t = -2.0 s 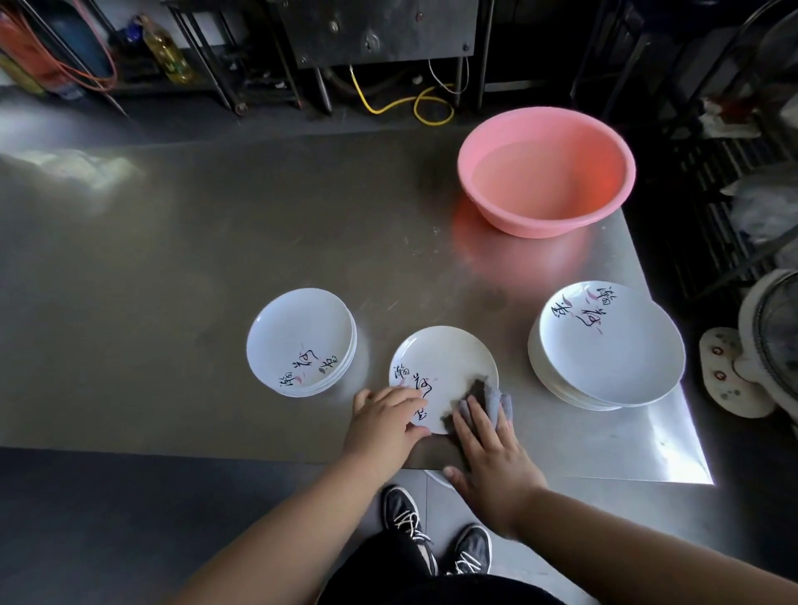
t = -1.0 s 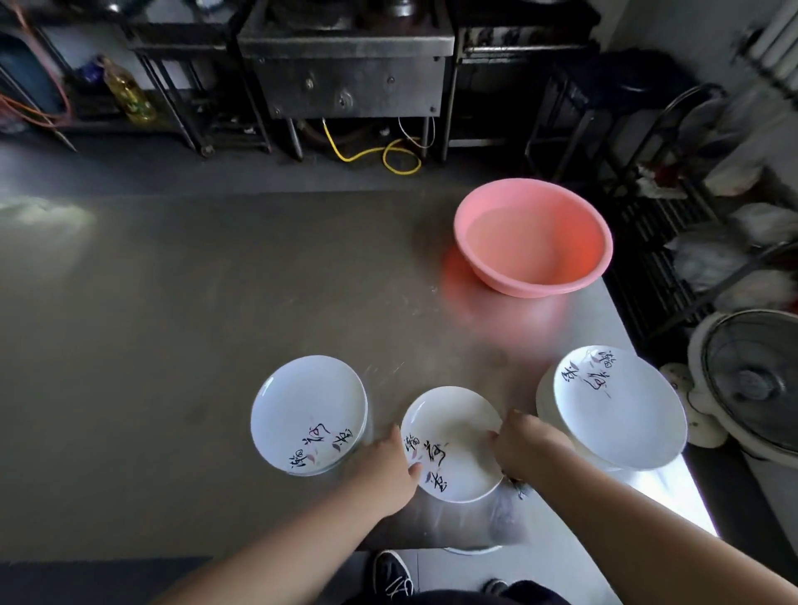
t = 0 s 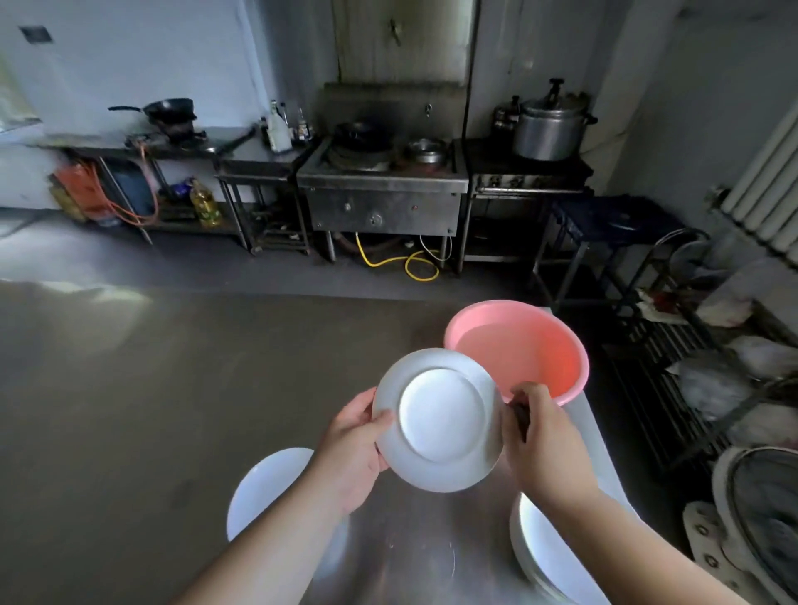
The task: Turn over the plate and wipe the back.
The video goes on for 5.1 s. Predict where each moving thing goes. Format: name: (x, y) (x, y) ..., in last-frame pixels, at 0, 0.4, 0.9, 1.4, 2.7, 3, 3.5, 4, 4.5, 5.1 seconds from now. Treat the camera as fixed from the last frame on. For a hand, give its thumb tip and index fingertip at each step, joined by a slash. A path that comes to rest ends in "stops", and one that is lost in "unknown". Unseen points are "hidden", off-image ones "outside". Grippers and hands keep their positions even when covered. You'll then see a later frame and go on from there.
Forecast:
white plate with calligraphy: (439, 419) (456, 404) (465, 391) (478, 381) (505, 381) (524, 361) (506, 361) (532, 380) (504, 375) (535, 381)
gray cloth: (520, 415) (454, 340) (473, 358) (490, 376) (539, 310) (571, 354) (542, 384) (568, 348) (546, 375) (554, 327)
left hand: (391, 417)/(396, 390) (418, 393)/(416, 359) (419, 384)/(415, 351) (423, 375)/(420, 339) (431, 369)/(429, 325) (449, 365)/(444, 315) (430, 348)/(442, 315) (461, 373)/(463, 321) (440, 362)/(445, 326) (460, 354)/(466, 317)
right hand: (506, 407)/(511, 398) (445, 400)/(446, 342) (428, 456)/(447, 368) (451, 470)/(473, 378) (533, 338)/(535, 273) (572, 381)/(577, 323) (516, 428)/(561, 340) (586, 366)/(577, 318) (530, 424)/(557, 346) (582, 323)/(553, 299)

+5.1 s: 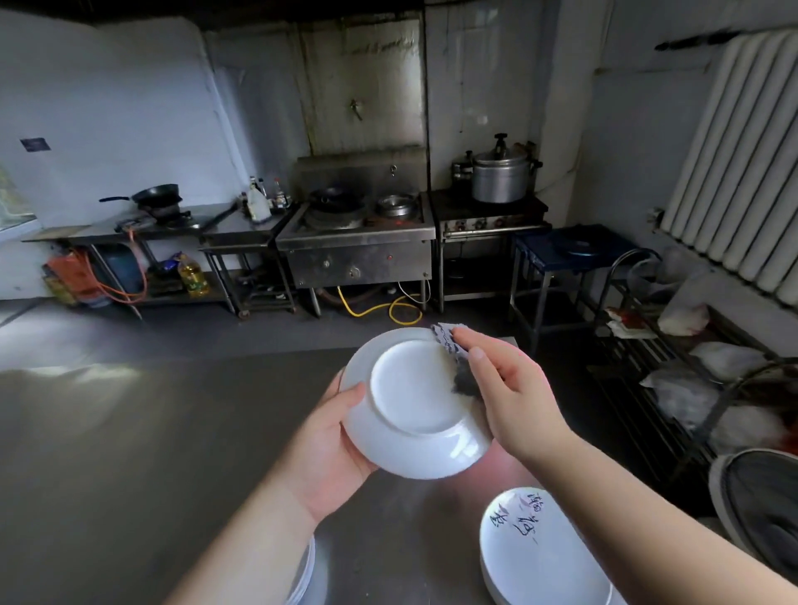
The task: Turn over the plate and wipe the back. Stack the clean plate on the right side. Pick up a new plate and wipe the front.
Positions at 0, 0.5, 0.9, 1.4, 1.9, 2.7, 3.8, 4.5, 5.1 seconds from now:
white plate with calligraphy: (418, 402) (422, 375) (457, 379) (520, 458) (548, 498) (532, 557) (566, 552) stops
white plate with calligraphy: (301, 571) (301, 571) (301, 571) (301, 571) (301, 571) (301, 571) (219, 548) (180, 545) (313, 582)
gray cloth: (458, 355) (460, 380) (491, 393) (644, 513) (646, 533) (626, 592) hidden (325, 604) outside
left hand: (371, 387)/(382, 355) (398, 386)/(391, 353) (441, 390)/(432, 360) (502, 445)/(501, 411) (502, 449)/(520, 463) (502, 538)/(477, 496) (238, 570)/(228, 553) (213, 587)/(210, 567) outside/(319, 590)
right hand: (476, 350)/(456, 332) (445, 400)/(482, 357) (475, 420)/(504, 374) (600, 438)/(619, 472) (624, 447)/(612, 500) (606, 539)/(585, 514) (321, 546)/(337, 519) (312, 553)/(320, 548) outside/(428, 592)

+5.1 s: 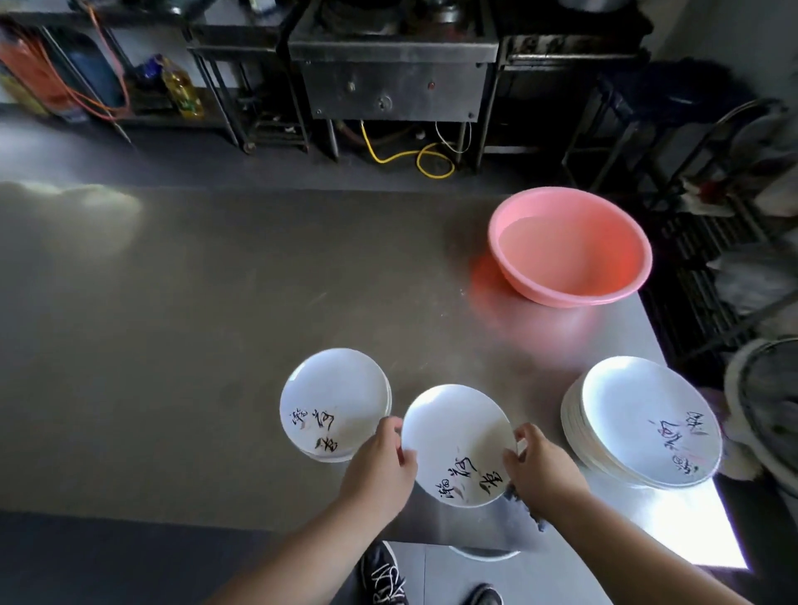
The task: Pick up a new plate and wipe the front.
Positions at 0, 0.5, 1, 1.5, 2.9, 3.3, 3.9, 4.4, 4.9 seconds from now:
white plate with calligraphy: (459, 445) (479, 448) (476, 448) (480, 444) (481, 441) (477, 440) (476, 443) (484, 449) (490, 462)
gray cloth: (524, 499) (533, 439) (474, 415) (458, 459) (488, 472) (504, 426) (507, 460) (510, 466) (516, 473)
left hand: (409, 447)/(404, 431) (432, 470)/(407, 427) (441, 483)/(424, 428) (443, 483)/(421, 428) (442, 481)/(420, 426) (440, 480)/(417, 428) (449, 490)/(416, 443) (447, 500)/(442, 497) (490, 521)/(465, 489)
right hand: (509, 452)/(512, 441) (526, 437)/(536, 437) (467, 467)/(469, 416) (469, 543)/(462, 479) (484, 557)/(482, 496) (482, 480)/(496, 428) (482, 509)/(493, 459) (484, 523)/(496, 465) (496, 527)/(501, 468)

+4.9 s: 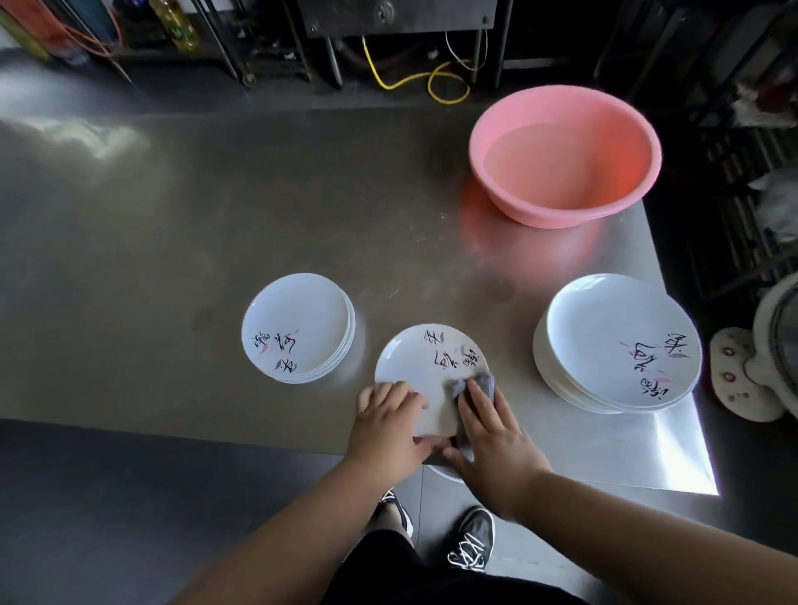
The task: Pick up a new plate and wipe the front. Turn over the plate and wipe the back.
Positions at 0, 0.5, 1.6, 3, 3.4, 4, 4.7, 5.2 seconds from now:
white plate with calligraphy: (433, 379) (440, 374) (439, 364) (441, 371) (441, 372) (439, 290) (527, 230) (591, 251)
gray cloth: (474, 394) (479, 391) (482, 361) (458, 425) (493, 418) (499, 326) (599, 105) (592, 238)
left hand: (444, 440)/(423, 410) (419, 423)/(409, 393) (415, 425)/(416, 402) (424, 427)/(423, 404) (407, 379)/(381, 365) (367, 254)/(381, 276) (474, 212)/(480, 156) (540, 237)/(545, 174)
right hand: (444, 444)/(463, 391) (443, 446)/(467, 393) (459, 399)/(472, 356) (463, 403)/(473, 415) (479, 386)/(490, 372) (518, 256)/(506, 288) (601, 78)/(588, 47) (537, 390)/(576, 226)

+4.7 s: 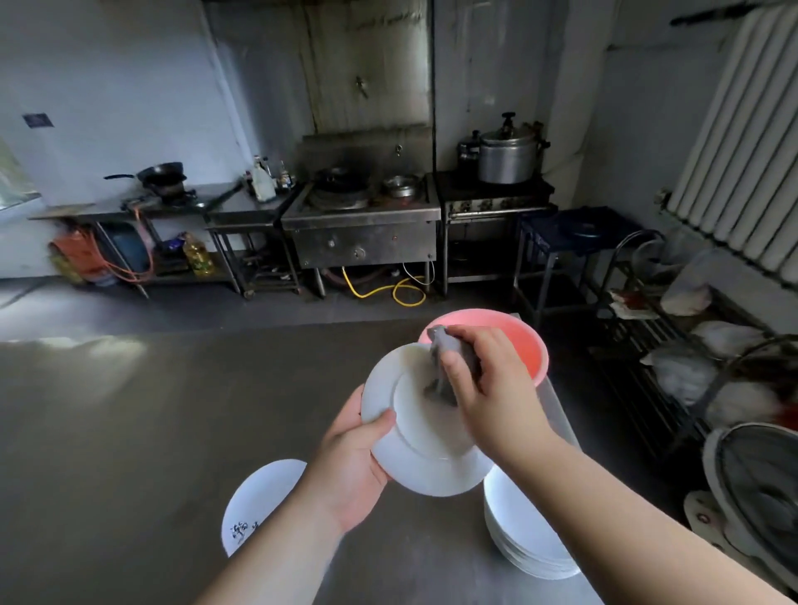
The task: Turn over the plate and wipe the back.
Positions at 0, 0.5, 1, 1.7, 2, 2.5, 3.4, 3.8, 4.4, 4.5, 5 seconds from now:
white plate with calligraphy: (431, 419) (454, 425) (465, 433) (458, 414) (469, 430) (462, 418) (461, 426) (476, 428) (449, 403) (447, 392) (444, 403)
gray cloth: (449, 359) (456, 423) (486, 403) (512, 428) (513, 373) (518, 375) (518, 373) (523, 368) (514, 362) (520, 380) (506, 363)
left hand: (398, 412)/(403, 378) (431, 424)/(432, 390) (450, 436)/(444, 393) (439, 422)/(428, 378) (440, 427)/(440, 383) (440, 424)/(439, 379) (421, 416)/(433, 384) (431, 417)/(442, 381) (423, 415)/(422, 376) (430, 415)/(425, 371) (416, 410)/(415, 372)
right hand: (445, 351)/(440, 335) (437, 518)/(453, 416) (467, 465)/(485, 375) (526, 474)/(517, 408) (520, 392)/(501, 332) (519, 397)/(517, 342) (517, 387)/(511, 336) (541, 387)/(507, 351) (514, 379)/(517, 331) (515, 413)/(526, 355) (516, 396)/(510, 345)

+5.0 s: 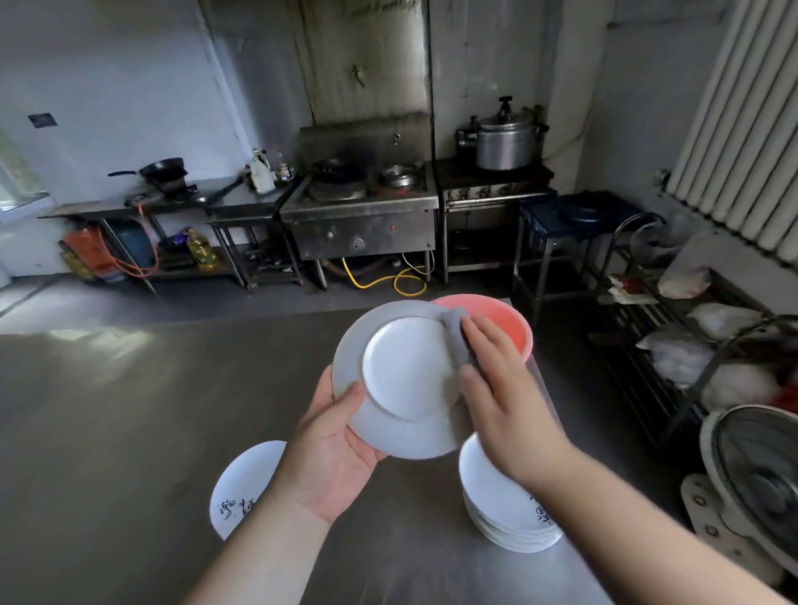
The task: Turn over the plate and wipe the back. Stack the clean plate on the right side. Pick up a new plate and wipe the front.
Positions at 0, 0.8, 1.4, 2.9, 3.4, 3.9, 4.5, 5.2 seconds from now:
white plate with calligraphy: (408, 379) (404, 391) (460, 459) (515, 487) (539, 482) stops
white plate with calligraphy: (249, 486) (249, 486) (249, 486) (249, 486) (249, 486) (265, 490) (271, 478) (383, 526)
gray cloth: (458, 337) (451, 338) (517, 505) hidden (464, 443) (316, 480) (328, 479) (439, 542)
left hand: (369, 383)/(373, 348) (348, 381)/(360, 350) (411, 433)/(425, 407) (475, 462)/(462, 431) (376, 448)/(366, 425) (224, 501)/(206, 484) (232, 496)/(229, 471) (347, 540)/(349, 509)
right hand: (465, 369)/(463, 320) (442, 330)/(447, 310) (520, 436)/(500, 514) (571, 470)/(571, 469) (445, 436)/(453, 403) (302, 475)/(316, 458) (316, 482)/(317, 460) (423, 546)/(432, 522)

